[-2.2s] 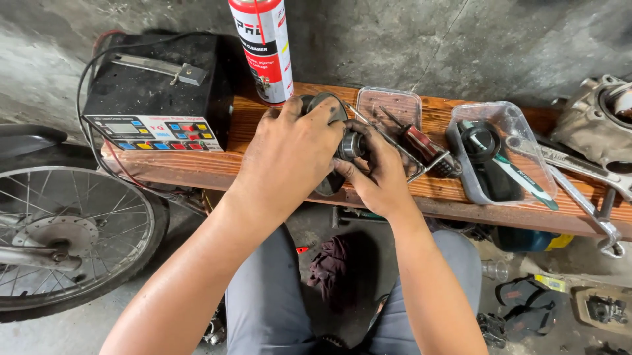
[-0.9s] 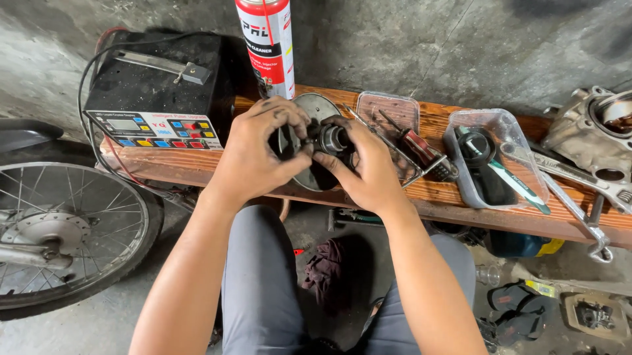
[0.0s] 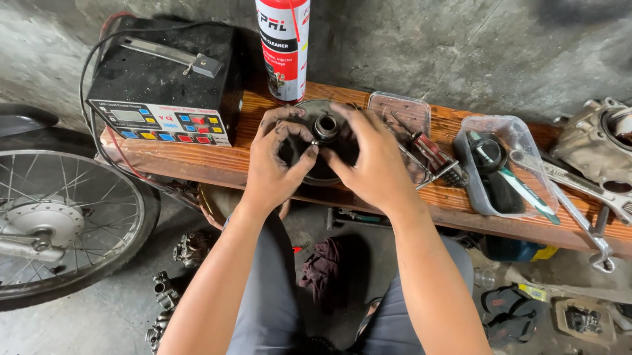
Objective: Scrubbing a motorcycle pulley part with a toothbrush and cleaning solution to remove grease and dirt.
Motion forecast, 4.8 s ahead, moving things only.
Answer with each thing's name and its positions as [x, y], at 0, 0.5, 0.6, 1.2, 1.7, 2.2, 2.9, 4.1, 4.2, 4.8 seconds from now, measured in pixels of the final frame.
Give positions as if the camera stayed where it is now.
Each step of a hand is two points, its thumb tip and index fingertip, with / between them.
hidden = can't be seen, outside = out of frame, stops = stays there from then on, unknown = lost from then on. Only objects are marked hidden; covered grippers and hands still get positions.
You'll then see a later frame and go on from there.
steel pulley half with long shaft: [322, 143] [321, 145] [322, 144] [347, 140] [491, 199] [510, 207] [467, 165] [398, 129] stops
steel pulley half with short hub: [323, 138] [323, 139] [324, 138] [346, 136] [477, 186] [495, 198] [453, 166] [382, 147] stops
small metal guide pin: [314, 143] [313, 145] [319, 142] [447, 167] hidden hidden hidden hidden hidden hidden
left hand: [317, 146]/[310, 139] [314, 148]/[310, 140] [313, 149]/[310, 129] [355, 154]/[337, 121] [468, 206]/[470, 165] [494, 216]/[491, 176] [445, 188]/[447, 147] [388, 176]/[382, 148] stops
right hand: [327, 152]/[330, 106] [321, 141]/[314, 141] [321, 142]/[318, 140] [441, 176]/[453, 164] [538, 211]/[547, 195] [554, 192]/[556, 187] [493, 198]/[490, 171] [404, 178]/[406, 166] [404, 178]/[406, 167] [404, 171]/[415, 159]

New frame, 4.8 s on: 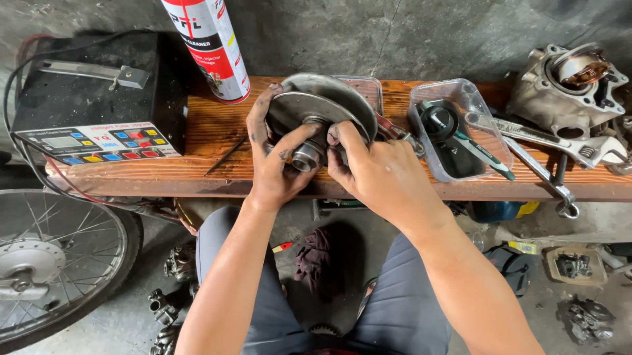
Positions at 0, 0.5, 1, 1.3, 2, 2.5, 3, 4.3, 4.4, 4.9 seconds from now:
steel pulley half with long shaft: [326, 105] [325, 103] [324, 101] [327, 99] [382, 116] [383, 115] [295, 124] [249, 119] [250, 122] [244, 130]
steel pulley half with short hub: [314, 126] [315, 124] [315, 123] [317, 122] [365, 136] [369, 127] [297, 123] [283, 116] [280, 119] [281, 126]
small metal guide pin: hidden [332, 144] [334, 144] [352, 145] hidden hidden hidden hidden hidden hidden
left hand: [327, 151]/[316, 125] [328, 152]/[317, 124] [329, 140]/[322, 118] [334, 140]/[320, 115] [372, 160]/[367, 129] [382, 150]/[366, 115] [312, 138]/[289, 111] [246, 133]/[255, 100] [253, 138]/[246, 59] [249, 147]/[236, 72]
right hand: [337, 146]/[342, 132] [342, 146]/[348, 133] [344, 150]/[348, 138] [359, 150]/[365, 143] [470, 154]/[487, 144] [468, 151]/[469, 152] [349, 137]/[355, 121] [330, 89]/[311, 86] [322, 103]/[301, 105] [280, 137]/[285, 112]

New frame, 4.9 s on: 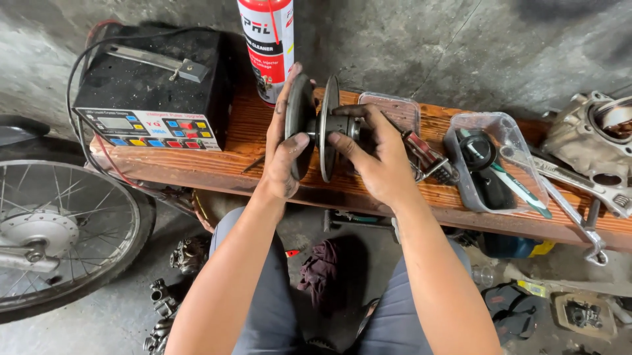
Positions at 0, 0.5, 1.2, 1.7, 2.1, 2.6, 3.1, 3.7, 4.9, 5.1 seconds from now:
steel pulley half with long shaft: [299, 128] [277, 114] [305, 129] [304, 127] [309, 132] [310, 136] [314, 129] stops
steel pulley half with short hub: [334, 129] [369, 122] [378, 125] [382, 125] [371, 132] [375, 132] [390, 120] [420, 131] [394, 134] [390, 136]
left hand: [303, 145]/[300, 72] [273, 126]/[264, 56] [273, 113]/[278, 106] [283, 108]/[283, 92] [289, 126]/[283, 101] [281, 123]/[285, 111] [370, 143]/[362, 102] [375, 129]/[379, 119] [356, 141]/[345, 114] [353, 145]/[350, 118]
right hand: [332, 140]/[339, 117] [385, 113]/[375, 109] [394, 106]/[387, 115] [393, 111]/[387, 116] [376, 125]/[375, 121] [365, 131]/[372, 117] [378, 126]/[386, 110] [536, 180]/[540, 173] [506, 181]/[504, 171] [503, 181]/[503, 170]

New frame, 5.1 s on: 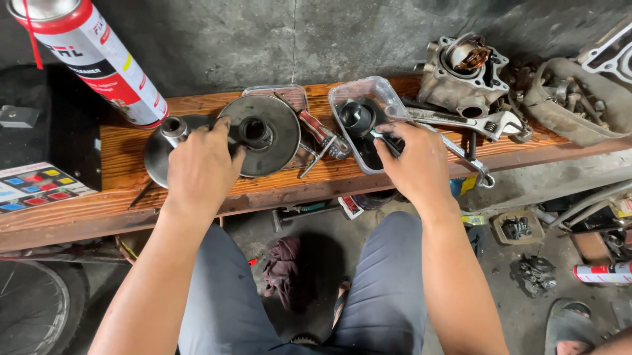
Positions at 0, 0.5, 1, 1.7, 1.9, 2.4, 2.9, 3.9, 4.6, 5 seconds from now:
black flanged sleeve: [355, 116] [355, 116] [355, 116] [352, 91] [351, 88] [342, 97] [336, 98] [341, 99] [343, 99] [334, 92]
green and white toothbrush: [380, 137] [374, 133] [378, 124] [403, 121] [394, 118] [378, 127] [402, 110] [379, 126] [380, 127] [400, 123]
left hand: [236, 151]/[225, 126] [260, 143]/[246, 120] [274, 143]/[248, 99] [362, 107]/[358, 76] [353, 111]/[343, 70] [346, 119]/[331, 78] [337, 112]/[337, 78] [333, 112]/[344, 77] [334, 111]/[346, 78] [329, 109]/[334, 68]
right hand: [378, 142]/[376, 132] [360, 139]/[368, 120] [374, 131]/[377, 115] [393, 116]/[394, 115] [394, 120]/[392, 115] [377, 134]/[376, 127] [414, 133]/[416, 122] [392, 143]/[393, 139] [391, 140]/[391, 135] [415, 141]/[413, 133]

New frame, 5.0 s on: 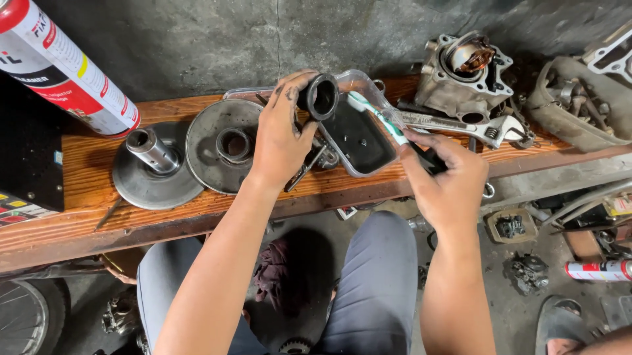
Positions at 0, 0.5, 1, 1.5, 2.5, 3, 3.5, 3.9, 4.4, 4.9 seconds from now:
green and white toothbrush: [393, 130] [387, 130] [366, 122] [352, 141] [343, 148] [360, 119] [355, 162] [377, 137] [354, 120] [364, 152]
left hand: [316, 115]/[319, 71] [322, 117]/[317, 78] [327, 120]/[322, 78] [322, 124]/[320, 77] [322, 121]/[315, 75] [326, 123]/[317, 82] [319, 117]/[309, 76] [326, 116]/[314, 80] stops
right hand: [409, 150]/[407, 142] [404, 153]/[400, 142] [378, 145]/[375, 141] [363, 167]/[365, 166] [356, 175]/[359, 175] [371, 145]/[374, 144] [369, 190]/[371, 189] [385, 161]/[388, 161] [362, 147]/[364, 146] [373, 180]/[376, 179]

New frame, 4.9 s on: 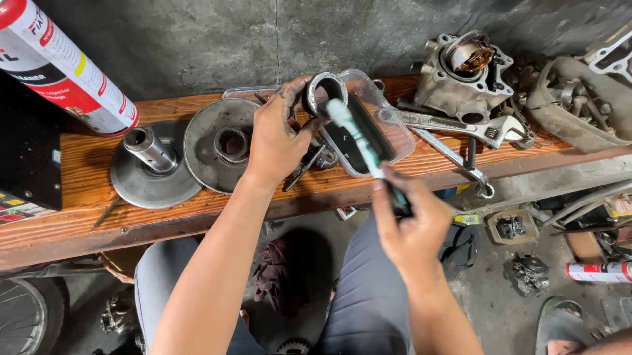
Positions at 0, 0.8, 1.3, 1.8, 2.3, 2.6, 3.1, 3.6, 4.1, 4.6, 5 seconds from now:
green and white toothbrush: [366, 152] [384, 137] [354, 130] [344, 150] [369, 140] [368, 134] [366, 132] [343, 145] [375, 145] [350, 159] [358, 127]
right hand: [374, 180]/[377, 179] [396, 164]/[394, 143] [367, 163]/[361, 141] [358, 181]/[353, 162] [377, 168]/[376, 152] [376, 162]/[375, 146] [375, 160]/[375, 144] [356, 179]/[354, 161] [380, 173]/[382, 159] [360, 190]/[358, 172] [366, 157]/[365, 140]

